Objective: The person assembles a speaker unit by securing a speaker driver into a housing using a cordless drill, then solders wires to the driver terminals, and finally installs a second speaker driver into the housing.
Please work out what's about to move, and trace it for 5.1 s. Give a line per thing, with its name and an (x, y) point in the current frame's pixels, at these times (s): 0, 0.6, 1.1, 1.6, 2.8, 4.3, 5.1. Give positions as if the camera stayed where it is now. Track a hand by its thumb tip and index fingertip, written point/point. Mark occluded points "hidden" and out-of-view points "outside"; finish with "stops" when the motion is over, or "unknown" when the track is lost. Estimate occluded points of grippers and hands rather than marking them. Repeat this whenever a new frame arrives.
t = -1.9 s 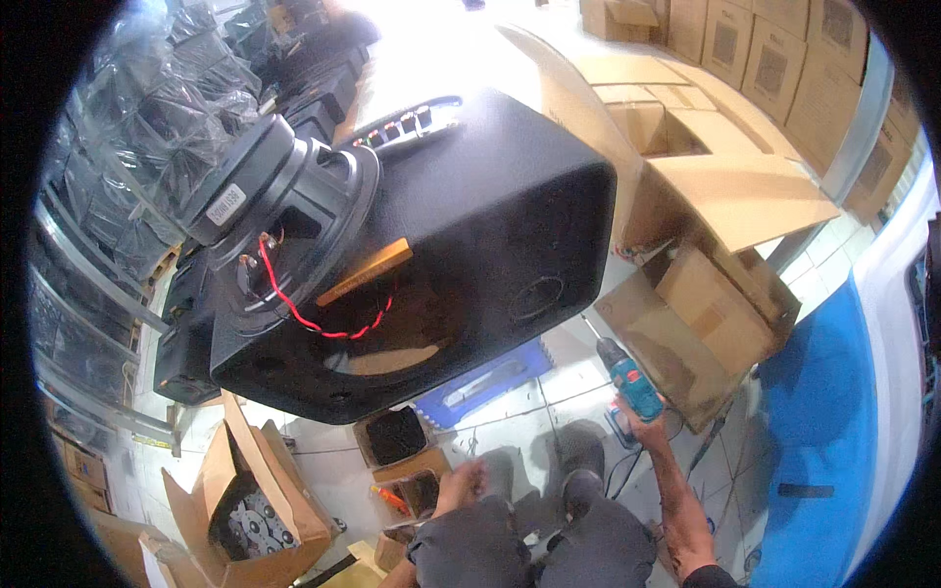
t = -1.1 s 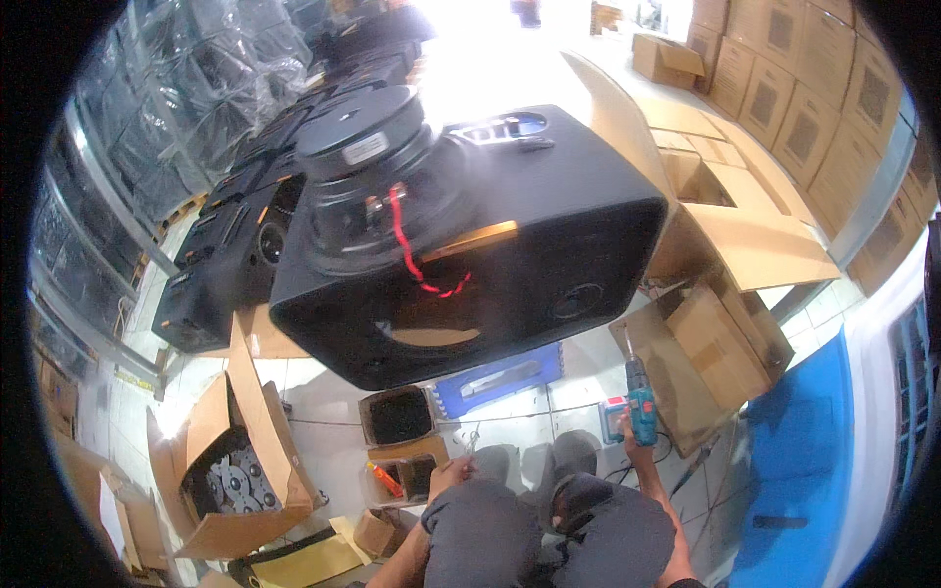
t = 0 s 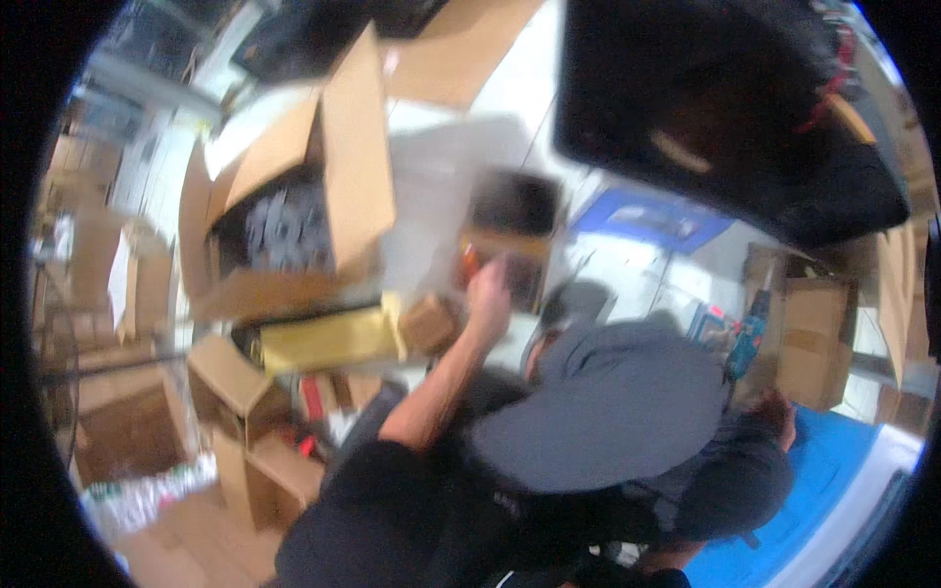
round black speaker driver: outside outside outside outside hidden (704, 257) (703, 239)
left hand: (503, 270)/(503, 258) outside unknown
right hand: (792, 408)/(773, 390) (890, 245)/(872, 215) (867, 127)/(859, 116) (841, 123)/(852, 118) (835, 127)/(848, 110) (774, 177)/(752, 203) (812, 213)/(829, 211)

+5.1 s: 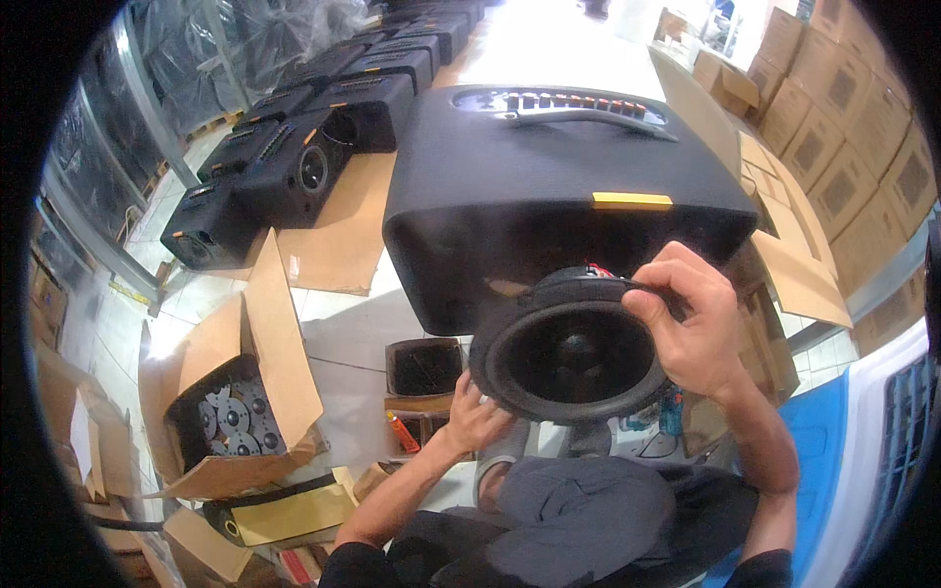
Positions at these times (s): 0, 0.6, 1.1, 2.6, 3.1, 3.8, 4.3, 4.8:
round black speaker driver: (575, 350) (588, 398) (589, 385) (586, 378) (591, 366) (563, 348) (605, 76) (578, 71)
left hand: (506, 412)/(515, 400) (493, 389)/(529, 405) (504, 394)/(542, 393) (461, 399)/(523, 378) (422, 427)/(459, 339) (536, 356)/(486, 312) (649, 19)/(613, 44) outside
right hand: (626, 302)/(643, 290) (621, 380)/(636, 352) (623, 394)/(642, 358) (629, 326)/(645, 312) (670, 265)/(671, 270) (679, 177)/(657, 210) (754, 127)/(681, 136) (693, 87)/(664, 141)

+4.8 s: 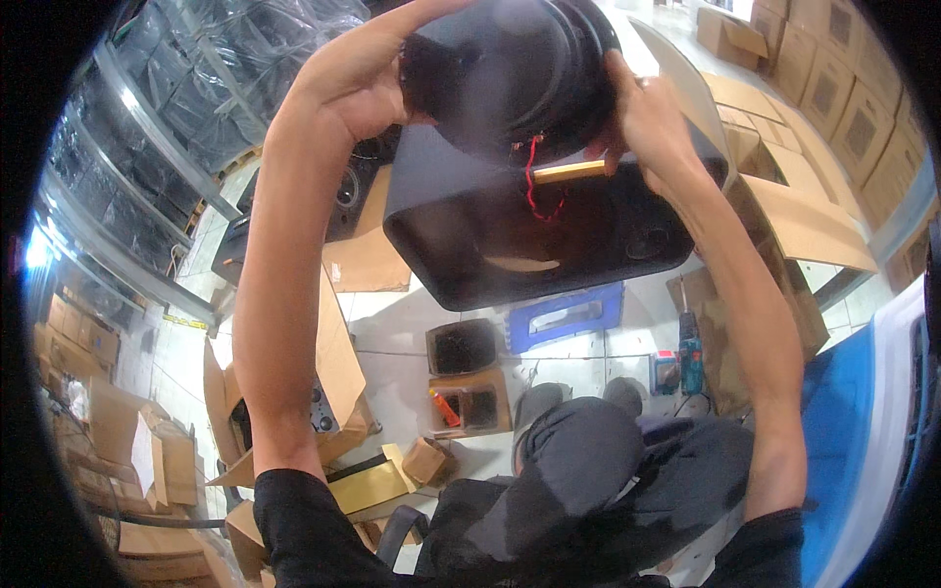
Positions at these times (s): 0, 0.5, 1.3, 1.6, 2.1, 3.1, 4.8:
round black speaker driver: (507, 76) (515, 104) (524, 117) (514, 113) stops
left hand: outside/(481, 21) (474, 42)/(463, 48) (474, 76)/(457, 77) (468, 99)/(430, 82) (553, 177)/(545, 185) (556, 185)/(552, 186) (466, 415)/(463, 414)
right hand: (613, 58)/(602, 114) (597, 93)/(594, 119) (606, 113)/(623, 116) (573, 124)/(567, 107) (562, 131)/(566, 120) (560, 129)/(563, 119) (605, 359)/(588, 347)

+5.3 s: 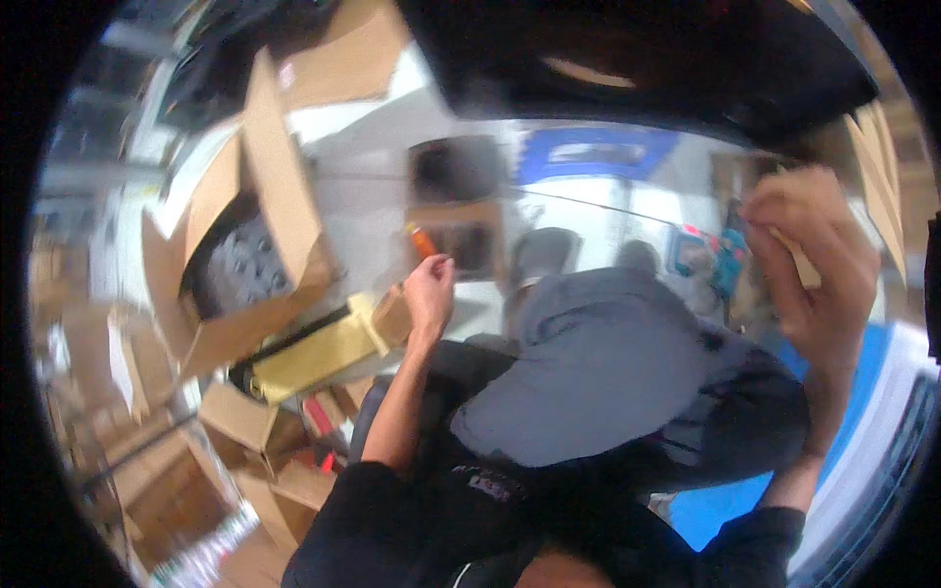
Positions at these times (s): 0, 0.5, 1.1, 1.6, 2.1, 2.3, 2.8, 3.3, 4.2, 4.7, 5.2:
thin silver solder wire: hidden (532, 215) (522, 222) (549, 188) (686, 224) (713, 237) (702, 242) (673, 205) (615, 178) (543, 48) hidden
teal-handled soldering iron: hidden hidden (736, 343) (736, 343) (736, 343) (736, 343) (736, 343) (736, 343) (725, 336) (809, 389) hidden
left hand: (453, 261)/(447, 258) (539, 227)/(525, 222) (521, 220)/(519, 215) (543, 192)/(545, 189) (679, 228)/(681, 229) (695, 244)/(697, 240) (689, 255)/(679, 244) (658, 173)/(659, 186) (596, 145)/(603, 149) (414, 2)/outside unknown
right hand: (761, 237)/(768, 221) (849, 229)/(850, 213) (809, 270)/(804, 268) (686, 343)/(682, 342) (749, 314)/(746, 303) (729, 259)/(723, 245) (724, 248)/(717, 245) (712, 263)/(706, 249) (700, 343)/(705, 339) (803, 401)/(809, 389) unknown

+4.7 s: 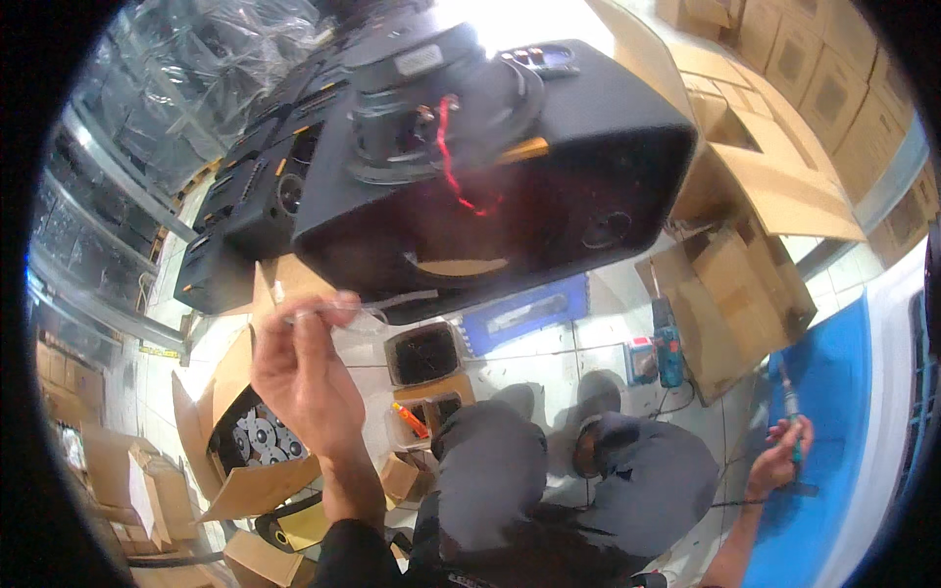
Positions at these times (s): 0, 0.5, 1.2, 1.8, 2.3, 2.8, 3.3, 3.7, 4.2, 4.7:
thin silver solder wire: (368, 312) (342, 92) (386, 94) (393, 92) (393, 93) (397, 94) (362, 99) (315, 138) stops
teal-handled soldering iron: (793, 416) (695, 76) (603, 50) (602, 52) (599, 51) (595, 49) (594, 48) (590, 44) (590, 46) (591, 53)
left hand: (307, 312)/(317, 292) (300, 72)/(321, 72) (355, 65)/(373, 71) (361, 68)/(379, 75) (360, 72)/(380, 75) (364, 74)/(382, 77) (326, 81)/(344, 80) (273, 134)/(291, 126) (276, 140)/(294, 131) unknown
right hand: (795, 428)/(800, 414) (780, 68)/(740, 72) outside/(621, 30) (648, 1)/(616, 29) (653, 9)/(618, 23) (646, 8)/(615, 21) (644, 4)/(611, 17) outside/(612, 15) outside/(606, 16) (641, 8)/(609, 24)

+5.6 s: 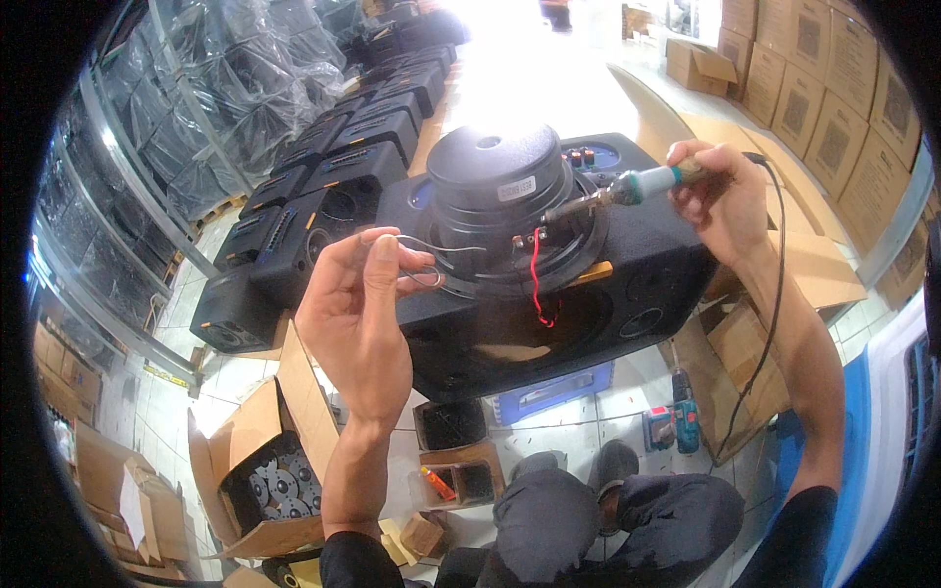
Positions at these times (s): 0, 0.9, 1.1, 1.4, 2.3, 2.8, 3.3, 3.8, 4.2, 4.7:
thin silver solder wire: (426, 250) (470, 217) (482, 211) (485, 210) (493, 217) stops
teal-handled soldering iron: (651, 182) (663, 188) (655, 194) (648, 200) (650, 207) stops
left hand: (381, 242)/(395, 232) (431, 203)/(440, 196) (448, 191)/(454, 185) (457, 193)/(458, 183) (468, 199)/(471, 192) stops
right hand: (705, 151)/(674, 160) (720, 160)/(686, 168) (718, 172)/(684, 179) (709, 174)/(675, 182) (709, 185)/(673, 192) stops

